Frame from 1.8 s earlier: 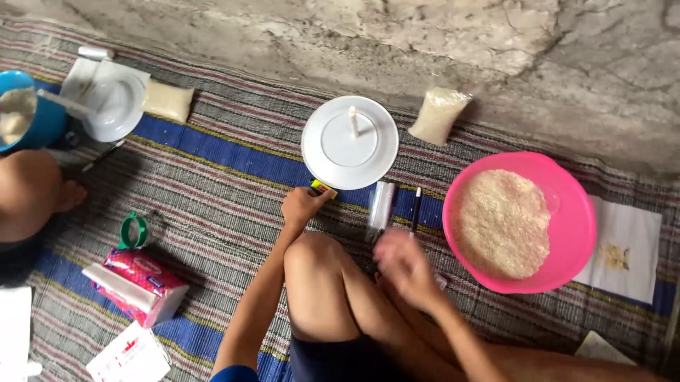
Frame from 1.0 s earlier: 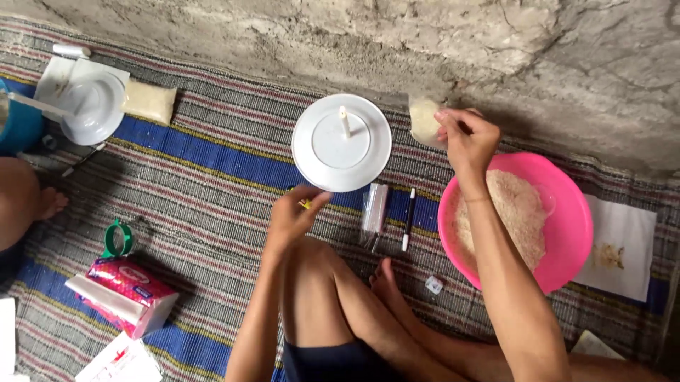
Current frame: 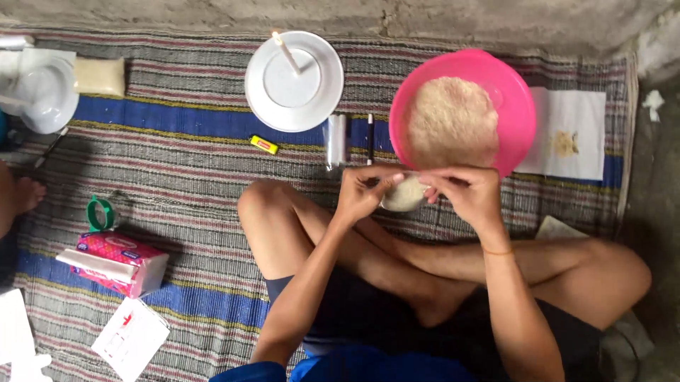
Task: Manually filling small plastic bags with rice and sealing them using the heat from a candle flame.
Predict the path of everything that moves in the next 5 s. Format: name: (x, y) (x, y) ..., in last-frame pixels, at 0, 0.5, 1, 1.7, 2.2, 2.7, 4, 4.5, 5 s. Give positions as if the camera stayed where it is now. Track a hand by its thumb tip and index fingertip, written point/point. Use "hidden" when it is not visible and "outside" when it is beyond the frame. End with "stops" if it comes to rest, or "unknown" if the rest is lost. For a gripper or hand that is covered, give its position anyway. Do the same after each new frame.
clear plastic bag of rice: (405, 192) (426, 182) (453, 148) (476, 144) (480, 140) (482, 155) (547, 141) (547, 146) (565, 125)
left hand: (402, 178)/(403, 176) (401, 188)/(416, 114) (444, 206)/(429, 157) (442, 222)/(425, 165) (436, 229)/(422, 157) (440, 232)/(439, 170) (435, 191)/(442, 183) (443, 198)/(450, 192) (450, 205)/(437, 176)
right hand: (426, 179)/(425, 175) (450, 166)/(453, 161) (504, 111)/(509, 109) (568, 97)/(573, 90) (573, 89)/(583, 83) (570, 93)/(578, 96) unknown

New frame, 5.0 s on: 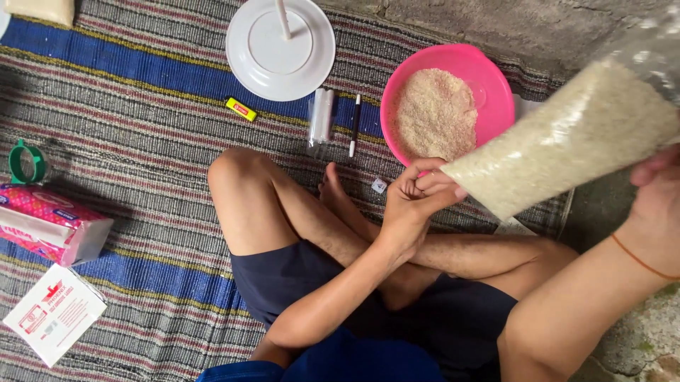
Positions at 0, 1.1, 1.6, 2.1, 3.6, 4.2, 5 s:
clear plastic bag of rice: (568, 136) (488, 136) (468, 145) (358, 138) (327, 146) stops
left hand: (455, 196)/(447, 165) (432, 173)/(421, 138) (419, 170)/(436, 125) (352, 134)/(352, 122) (311, 133)/(318, 134) (323, 134)/(311, 123) (316, 127)/(316, 115)
right hand: outside/(679, 127) (593, 116)/(586, 118) (560, 110)/(556, 134) (379, 124)/(382, 122) (351, 131)/(341, 129) (343, 133)/(342, 121) (342, 129)/(342, 120)

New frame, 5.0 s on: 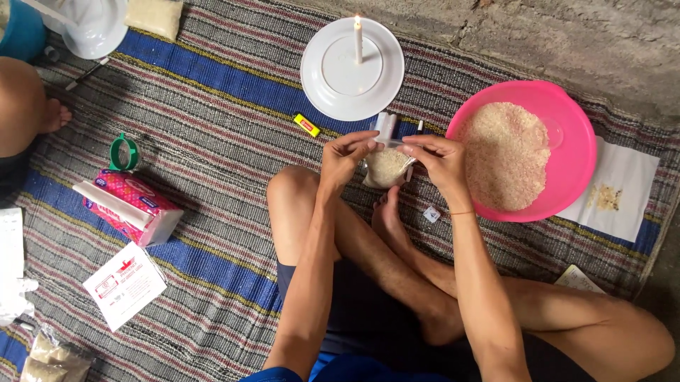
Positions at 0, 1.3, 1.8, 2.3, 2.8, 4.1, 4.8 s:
left hand: (376, 144)/(378, 133) (382, 151)/(366, 143) (380, 148)/(365, 138) (379, 147)/(373, 135) (388, 166)/(378, 130) (383, 152)/(383, 148) (383, 156)/(381, 151)
right hand: (402, 148)/(404, 140) (396, 147)/(403, 125) (399, 153)/(401, 147) (406, 146)/(408, 141) (404, 148)/(406, 141) (391, 157)/(390, 152) (400, 171)/(406, 135)

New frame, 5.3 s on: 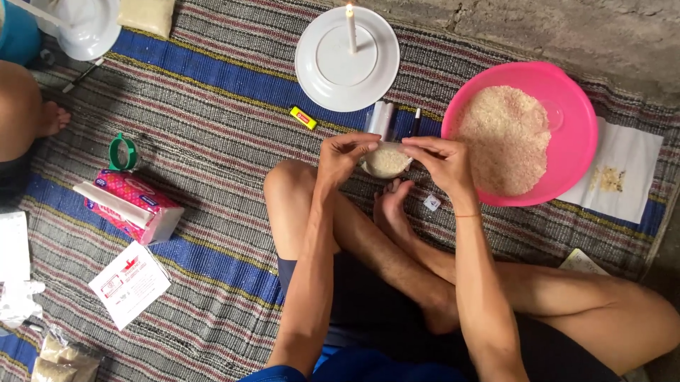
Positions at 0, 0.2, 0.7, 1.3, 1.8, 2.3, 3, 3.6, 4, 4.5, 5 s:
left hand: (377, 146)/(376, 138) (376, 146)/(376, 137) (377, 144)/(376, 139) (386, 157)/(379, 120) (380, 148)/(381, 140) (373, 149)/(377, 148) (383, 150)/(376, 134) (377, 145)/(379, 136) (378, 148)/(383, 142) (372, 153)/(376, 154) (379, 152)/(362, 146)
right hand: (406, 154)/(406, 143) (406, 152)/(406, 143) (408, 151)/(408, 148) (410, 152)/(409, 143) (412, 152)/(411, 146) (413, 156)/(407, 154) (417, 152)/(408, 155) (403, 165)/(410, 131) (407, 155)/(408, 147) (412, 158)/(408, 157) (412, 160)/(408, 161)

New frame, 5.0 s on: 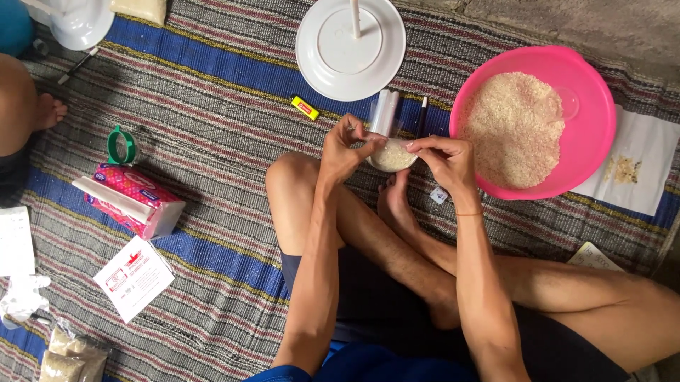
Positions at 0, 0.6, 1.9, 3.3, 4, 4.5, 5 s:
left hand: (380, 144)/(362, 138) (379, 140)/(359, 135) (376, 132)/(373, 129) (385, 125)/(387, 125) (378, 125)/(384, 126) (393, 144)/(388, 118) (380, 137)/(382, 128)
right hand: (415, 151)/(411, 152) (399, 151)/(403, 143) (417, 136)/(420, 138) (409, 134)/(409, 118) (438, 119)/(430, 114) (412, 136)/(412, 128) (413, 140)/(413, 131)

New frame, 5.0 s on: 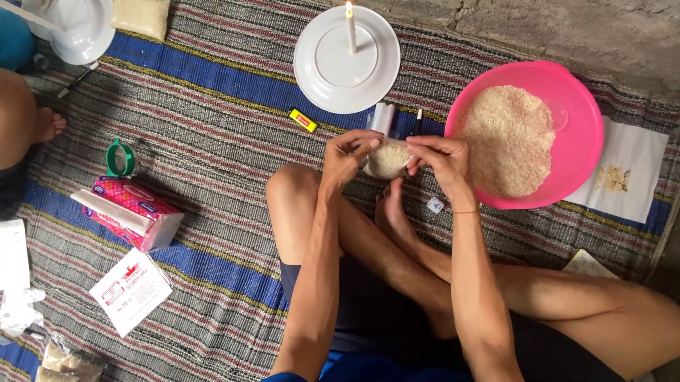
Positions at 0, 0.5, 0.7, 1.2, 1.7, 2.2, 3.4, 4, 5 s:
left hand: (378, 143)/(381, 135) (374, 143)/(379, 141) (368, 148)/(377, 148) (383, 150)/(377, 151) (384, 145)/(360, 136) (383, 145)/(361, 134) (383, 138)/(362, 124) (350, 126)/(361, 122) (376, 132)/(378, 134)
right hand: (410, 147)/(411, 138) (415, 149)/(413, 146) (416, 150)/(413, 148) (417, 148)/(414, 148) (433, 144)/(417, 130) (405, 155)/(408, 147) (407, 136)/(410, 138) (414, 135)/(417, 138) (409, 128)/(411, 135)

